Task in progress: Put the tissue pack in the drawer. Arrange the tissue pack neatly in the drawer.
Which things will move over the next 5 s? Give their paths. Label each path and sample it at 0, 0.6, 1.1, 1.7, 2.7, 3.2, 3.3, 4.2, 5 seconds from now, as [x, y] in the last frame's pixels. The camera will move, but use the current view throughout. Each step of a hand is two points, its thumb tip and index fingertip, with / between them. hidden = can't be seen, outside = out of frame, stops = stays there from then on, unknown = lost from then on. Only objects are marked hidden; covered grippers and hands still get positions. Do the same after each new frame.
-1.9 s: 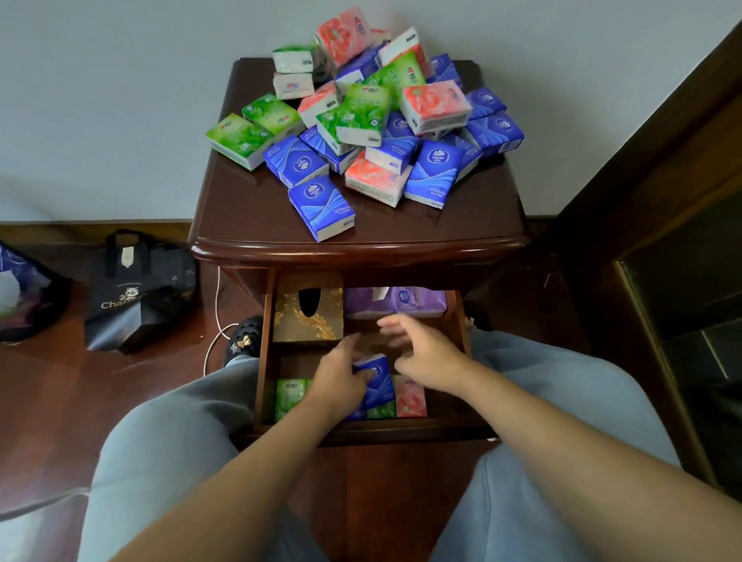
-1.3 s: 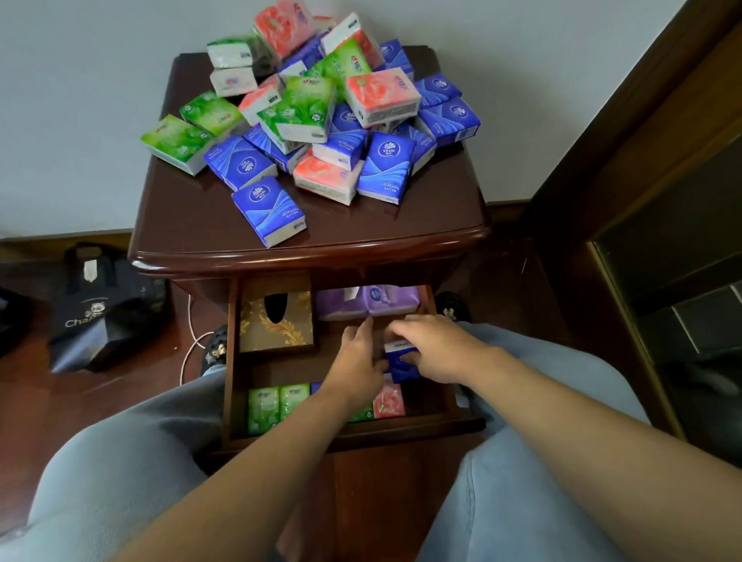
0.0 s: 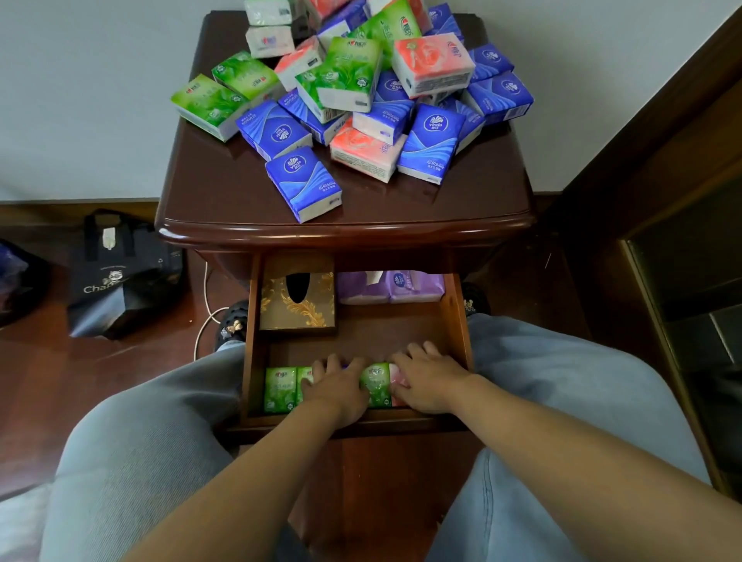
wooden drawer: hidden hidden [360, 250] [359, 266] [358, 332] [369, 338] stops
blue tissue pack: [304, 184] [304, 184] [304, 184] [304, 184] [304, 184] [304, 184] [304, 184] [286, 250] [185, 336]
blue tissue pack: [430, 144] [430, 144] [430, 144] [430, 144] [430, 144] [430, 144] [430, 144] [428, 194] [279, 307]
left hand: [365, 386]/[368, 358] [329, 304]/[302, 292] [274, 241]/[192, 236] [260, 257]/[186, 272] [360, 466]/[331, 429] [326, 358]/[318, 337] [318, 306]/[312, 274] [309, 276]/[269, 209] [163, 334]/[129, 314]
right hand: [390, 385]/[389, 356] [414, 298]/[454, 284] [432, 236]/[502, 234] [452, 257]/[514, 271] [379, 474]/[403, 424] [388, 347]/[403, 308] [392, 291]/[408, 241] [408, 236]/[437, 149] [285, 311]/[304, 296]

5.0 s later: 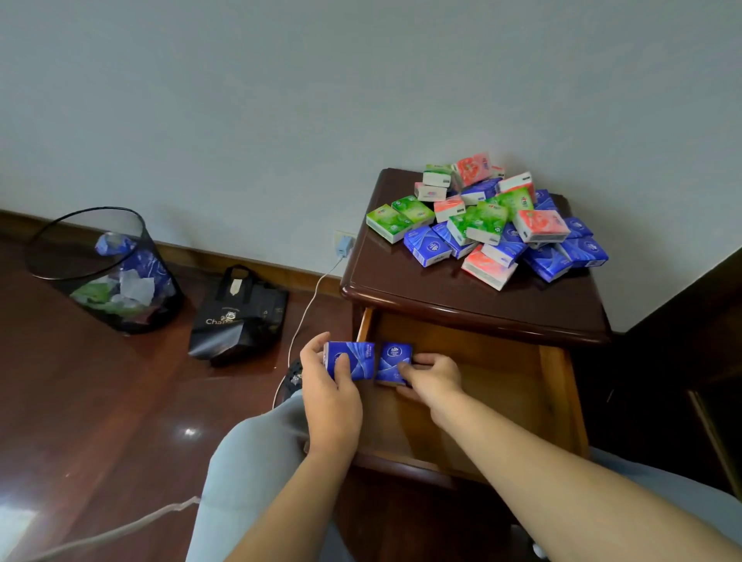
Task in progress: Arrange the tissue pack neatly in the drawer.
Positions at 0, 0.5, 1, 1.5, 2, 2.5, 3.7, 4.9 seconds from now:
blue tissue pack: [350, 360] [349, 360] [421, 375] [426, 362] [409, 354] stops
blue tissue pack: [394, 363] [381, 350] [383, 351] [385, 346] [381, 347] [381, 348] hidden [379, 350]
green tissue pack: [486, 222] [486, 222] [486, 222] [486, 222] [486, 222] [486, 222] [491, 215] [338, 370]
pink tissue pack: [541, 225] [541, 225] [541, 225] [541, 225] [541, 225] [541, 225] [539, 222] [398, 397]
left hand: [338, 355]/[326, 336] [333, 354]/[324, 327] [367, 363]/[377, 346] [382, 381]/[389, 340] [383, 387]/[388, 346] [382, 387]/[387, 344] [506, 232]/[472, 198] [353, 378]/[334, 347]
right hand: [398, 367]/[411, 360] [400, 341]/[402, 341] [413, 376]/[426, 367] [418, 358]/[447, 345] [405, 353]/[418, 331] [407, 349]/[433, 336] [519, 223]/[560, 215] [394, 384]/[414, 377]

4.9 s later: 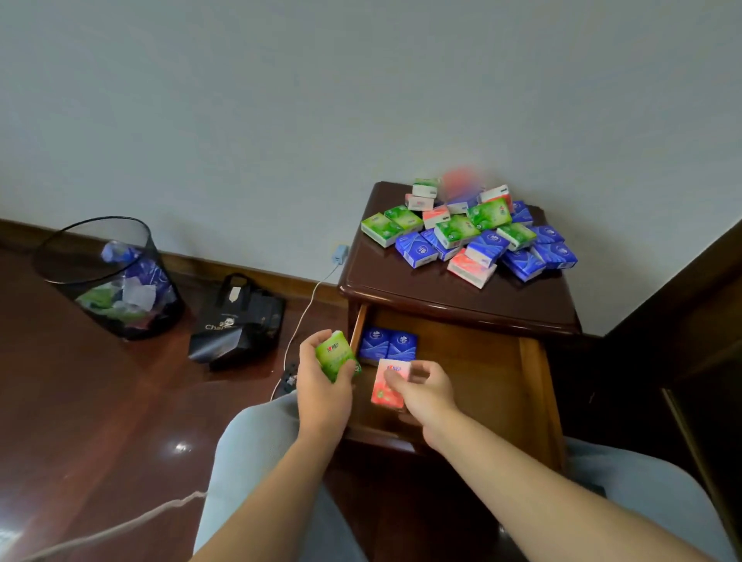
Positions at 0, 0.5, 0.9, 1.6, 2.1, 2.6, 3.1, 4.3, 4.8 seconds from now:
green tissue pack: [336, 356] [334, 355] [339, 356] [372, 376] [398, 392] [395, 381] [397, 373] [405, 332] [405, 332]
pink tissue pack: [391, 384] [366, 383] [368, 381] [367, 380] [367, 379] [367, 377] [368, 367] [378, 322] [378, 322]
left hand: [350, 364]/[333, 335] [336, 351]/[325, 332] [340, 349]/[330, 332] [348, 354]/[356, 343] [346, 370]/[339, 346] [353, 375]/[350, 356] [354, 371]/[346, 352] [378, 353]/[367, 323] [424, 286]/[410, 262]
right hand: [387, 371]/[405, 365] [367, 383]/[381, 378] [376, 377]/[382, 376] [368, 372]/[378, 363] [403, 392]/[417, 387] [381, 395]/[410, 380] [372, 391]/[410, 362] [421, 338]/[430, 348] [485, 254]/[507, 263]

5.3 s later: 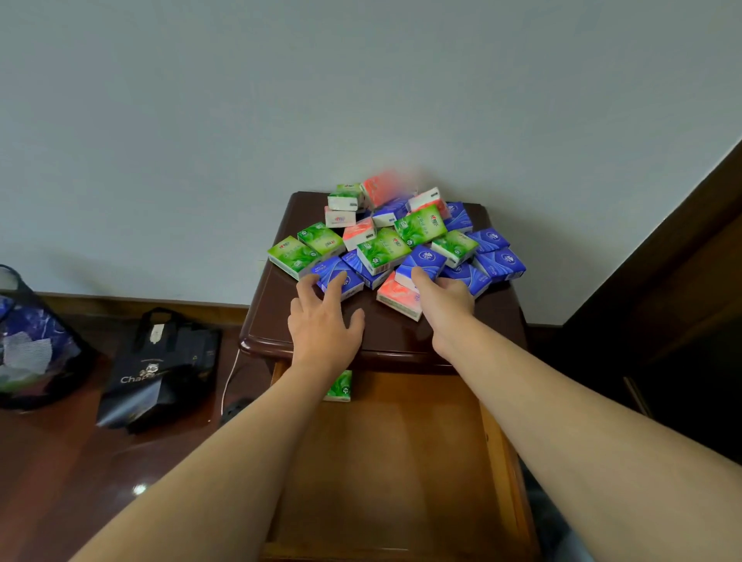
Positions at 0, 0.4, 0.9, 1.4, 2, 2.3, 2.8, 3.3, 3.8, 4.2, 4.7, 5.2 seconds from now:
blue tissue pack: [335, 277] [347, 310] [311, 411] [232, 429] [232, 424] [232, 425] [246, 425] [304, 441] [346, 454] [334, 433] [333, 420] [330, 425]
blue tissue pack: [420, 268] [439, 275] [399, 368] [311, 451] [296, 428] [296, 426] [299, 425] [296, 424] [293, 423] [295, 421] [292, 420] [296, 427]
left hand: [360, 309]/[338, 276] [364, 317]/[341, 304] [343, 419]/[311, 386] [231, 433]/[211, 423] [229, 429]/[209, 418] [231, 427]/[207, 420] [247, 429]/[224, 416] [298, 451]/[265, 399] [288, 463]/[295, 426] [295, 471]/[298, 426] [299, 471]/[299, 423] [297, 464]/[301, 419]
right hand: [417, 268]/[421, 284] [439, 287]/[448, 293] [400, 374]/[407, 348] [305, 442]/[326, 428] [299, 434]/[318, 419] [299, 433]/[314, 419] [320, 399]/[324, 403] [306, 439]/[312, 416] [340, 441]/[355, 416] [322, 467]/[355, 415] [323, 448]/[347, 407] [349, 380]/[362, 377]

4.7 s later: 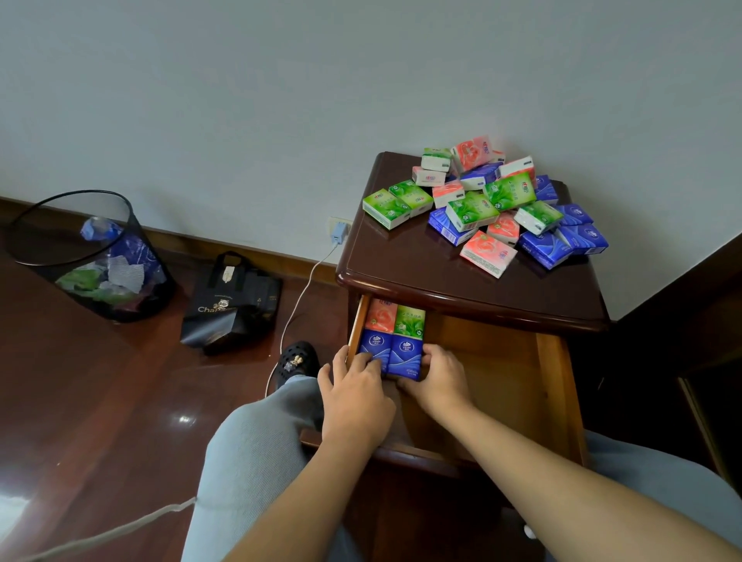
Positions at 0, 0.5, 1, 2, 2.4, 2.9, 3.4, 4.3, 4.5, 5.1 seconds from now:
pink tissue pack: [488, 254] [488, 254] [483, 273] [473, 277] [475, 277] [449, 336] [374, 405] [369, 394] stops
green tissue pack: [386, 209] [386, 209] [386, 209] [401, 228] [404, 264] [344, 342] [316, 348] [334, 350] [346, 355] [408, 403]
left hand: [381, 387]/[380, 352] [383, 380]/[387, 346] [406, 305]/[418, 275] [427, 241]/[396, 216] [413, 281]/[401, 246] [380, 350]/[333, 329] [347, 347]/[299, 320] [352, 352]/[320, 321] [345, 344]/[333, 325] [349, 366]/[341, 335]
right hand: [395, 378]/[417, 349] [437, 316]/[449, 316] [468, 287]/[493, 270] [465, 280]/[485, 265] [464, 286]/[482, 268] [439, 345]/[450, 324] [366, 412]/[385, 403] [360, 391]/[375, 394] [387, 369]/[394, 377] [406, 405]/[422, 394]

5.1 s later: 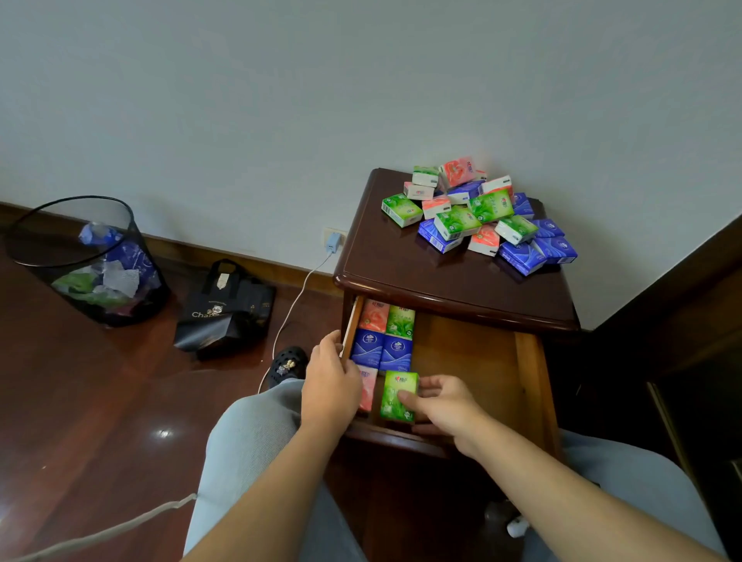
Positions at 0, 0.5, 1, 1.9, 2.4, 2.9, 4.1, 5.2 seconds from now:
green tissue pack: [457, 222] [457, 222] [457, 222] [457, 222] [464, 218] [445, 243] [384, 353] [467, 366]
green tissue pack: [516, 229] [516, 229] [516, 229] [516, 229] [515, 228] [521, 242] [430, 350] [430, 348]
left hand: [345, 359]/[338, 331] [352, 370]/[345, 333] [353, 373]/[347, 333] [440, 264]/[438, 237] [467, 231]/[451, 201] [445, 257]/[433, 221] [399, 355]/[385, 333] [423, 367]/[428, 339]
right hand: [397, 396]/[412, 387] [386, 398]/[407, 388] [360, 414]/[402, 378] [510, 255]/[536, 240] [499, 229]/[531, 219] [503, 259]/[530, 224] [432, 341]/[445, 343] [470, 363]/[481, 354]

